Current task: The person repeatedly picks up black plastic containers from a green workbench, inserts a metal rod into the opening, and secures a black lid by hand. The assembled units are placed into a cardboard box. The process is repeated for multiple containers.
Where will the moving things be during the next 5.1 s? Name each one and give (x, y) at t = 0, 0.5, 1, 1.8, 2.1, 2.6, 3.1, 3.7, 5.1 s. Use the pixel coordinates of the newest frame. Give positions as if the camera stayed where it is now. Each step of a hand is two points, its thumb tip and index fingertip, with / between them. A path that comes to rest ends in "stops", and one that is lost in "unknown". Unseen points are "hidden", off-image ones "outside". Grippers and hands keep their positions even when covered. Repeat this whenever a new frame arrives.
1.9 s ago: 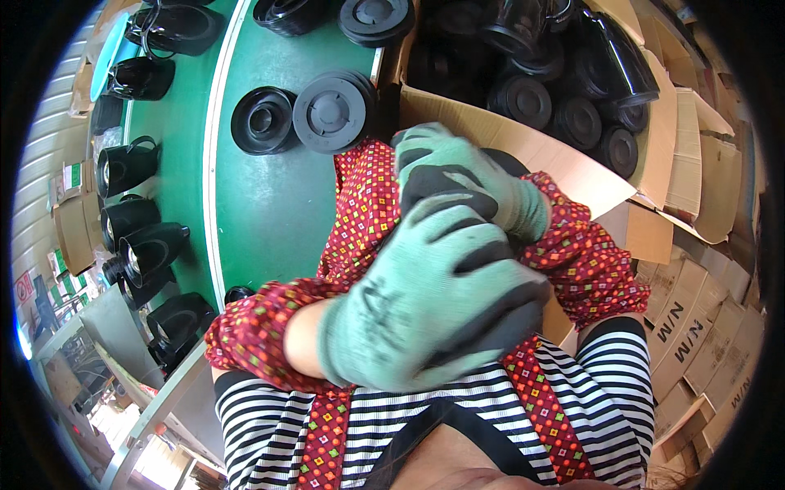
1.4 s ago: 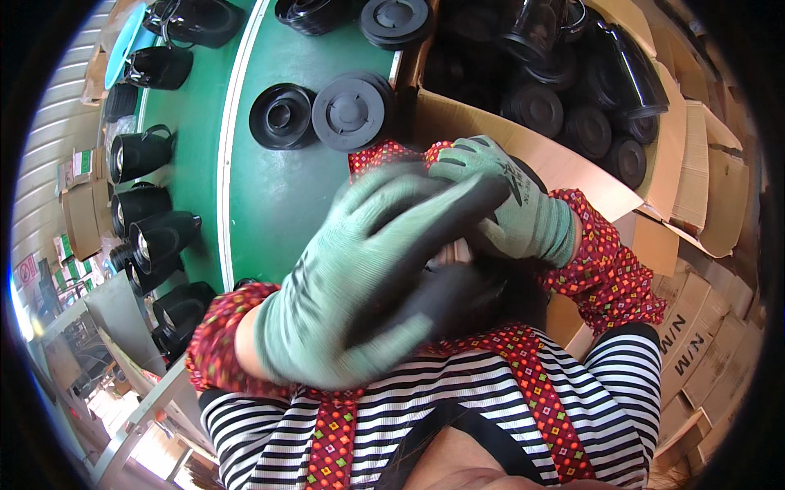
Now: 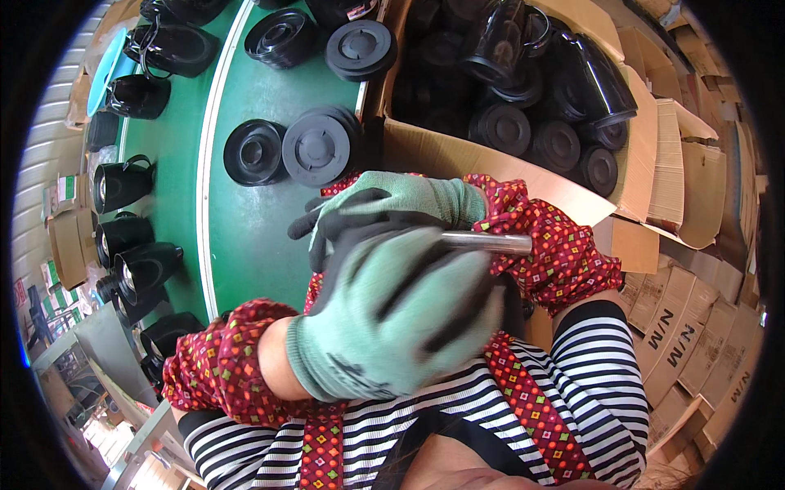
black plastic jug: (491, 312) (384, 275) (458, 317) (329, 224) (175, 134) (152, 102) stops
black plastic jug: (123, 185) (123, 185) (123, 185) (123, 185) (123, 185) (110, 177) (130, 178) (268, 291) (326, 285)
metal T-handle rod tool: (451, 241) (409, 257) (354, 235) (272, 245) stops
round black lid: (316, 148) (316, 148) (316, 148) (316, 148) (316, 148) (316, 148) (316, 148) (316, 148) (366, 305)
left hand: (445, 311)/(489, 293) (524, 335)/(525, 291) (459, 310)/(488, 258) (345, 315)/(302, 256) (179, 166)/(185, 156) (134, 135)/(111, 159) (151, 182)/(134, 182) (213, 306)/(188, 283) (341, 285)/(326, 251)
right hand: (348, 264)/(312, 259) (365, 269)/(336, 247) (394, 211)/(359, 186) (391, 101)/(340, 96) (312, 171)/(302, 154) (311, 233)/(302, 216) (273, 212)/(249, 171) (286, 280)/(278, 233) (378, 367)/(353, 221)

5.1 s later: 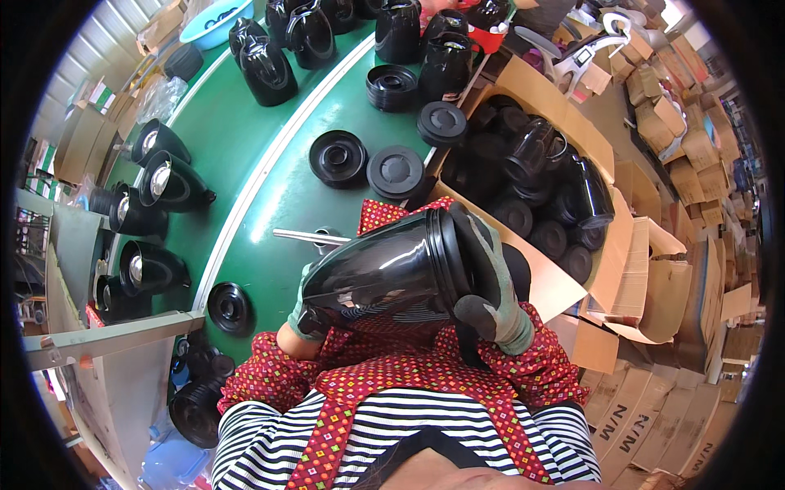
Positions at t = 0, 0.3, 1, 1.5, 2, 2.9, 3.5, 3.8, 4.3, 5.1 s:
black plastic jug: (383, 272) (416, 260) (409, 287) (419, 286) (462, 305) (444, 283) (447, 298) (487, 288) (462, 321) (488, 293)
metal T-handle rod tool: (321, 239) (321, 239) (321, 239) (321, 239) (321, 239) (321, 239) (321, 239) (321, 239) (318, 239) (475, 251)
round black lid: (459, 260) (498, 240) (467, 295) (509, 289) (537, 304) (508, 290) (554, 317) (558, 287) (465, 277) (484, 284)
left hand: (372, 291)/(369, 258) (360, 270)/(330, 223) (396, 284)/(399, 248) (361, 287)/(362, 238) (378, 277)/(379, 228) (389, 274)/(383, 227) (391, 277)/(404, 253) (404, 275)/(415, 253) (289, 253)/(301, 221) (476, 279)/(487, 245)
right hand: (454, 311)/(456, 210) (500, 246)/(468, 199) (437, 348)/(438, 265) (485, 328)/(501, 224) (536, 287)/(506, 217) (498, 276)/(471, 246) (514, 343)/(527, 268) (560, 252)/(528, 227) (446, 259)/(430, 254) (458, 242)/(451, 218)

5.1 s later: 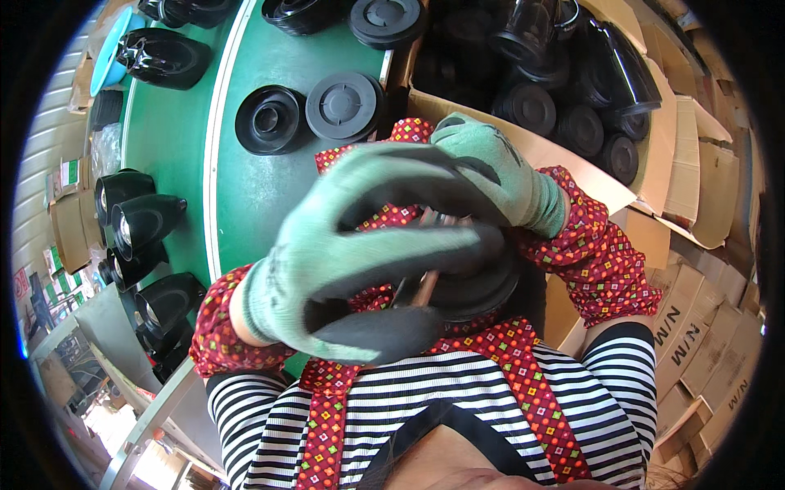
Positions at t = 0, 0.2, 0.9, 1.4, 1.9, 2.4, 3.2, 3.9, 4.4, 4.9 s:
black plastic jug: (478, 294) (510, 281) (507, 291) (444, 307) (444, 307) (446, 292) (144, 104) (145, 91) stops
black plastic jug: (147, 223) (147, 223) (147, 223) (147, 223) (147, 223) (147, 223) (147, 223) (144, 202) (183, 196) (354, 255)
metal T-handle rod tool: (426, 276) (428, 262) (433, 237) (434, 227) (443, 212) (301, 225) (286, 245) stops
round black lid: (472, 279) (507, 265) (502, 276) (435, 267) (435, 267) (446, 241) hidden hidden hidden hidden
left hand: (422, 343)/(456, 243) (483, 327)/(498, 292) (479, 316)/(504, 200) (407, 201)/(422, 150) (411, 184)/(420, 160) (300, 248)/(280, 234) (145, 111)/(149, 115) (158, 201)/(129, 211) (211, 241)/(185, 238) (274, 288)/(217, 239)
right hand: (440, 191)/(416, 163) (452, 196)/(434, 170) (443, 212)/(437, 191) (446, 229)/(451, 177) (468, 235)/(464, 167) (474, 249)/(481, 201) (354, 198)/(335, 165) (353, 188)/(336, 172) (235, 202)/(244, 117) (438, 226)/(386, 223)

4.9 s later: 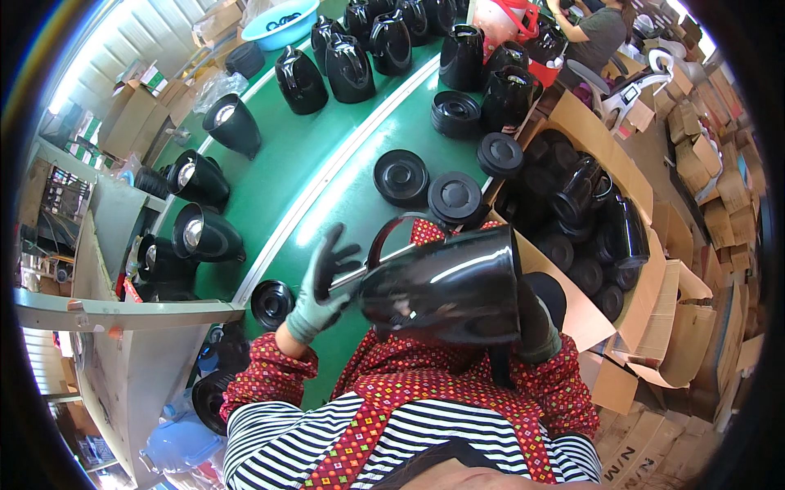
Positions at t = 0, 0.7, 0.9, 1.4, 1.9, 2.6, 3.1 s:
black plastic jug: (442, 288) (358, 262) (378, 265) (441, 286) (461, 282) (460, 276) (474, 289)
round black lid: (455, 196) (453, 199) (458, 197) (514, 282) (535, 283) (545, 288) (558, 308)
left hand: (358, 288)/(333, 225) (340, 279)/(338, 244) (369, 284)/(371, 246) (427, 313)/(435, 266) (426, 277)/(402, 213) (411, 272)/(401, 219) (414, 273)/(420, 236)
right hand: (511, 281)/(474, 274) (444, 226)/(443, 179) (450, 221)/(457, 173) (494, 333)/(512, 243) (550, 270)/(521, 242) (553, 319)/(559, 240) (557, 322)/(570, 250)

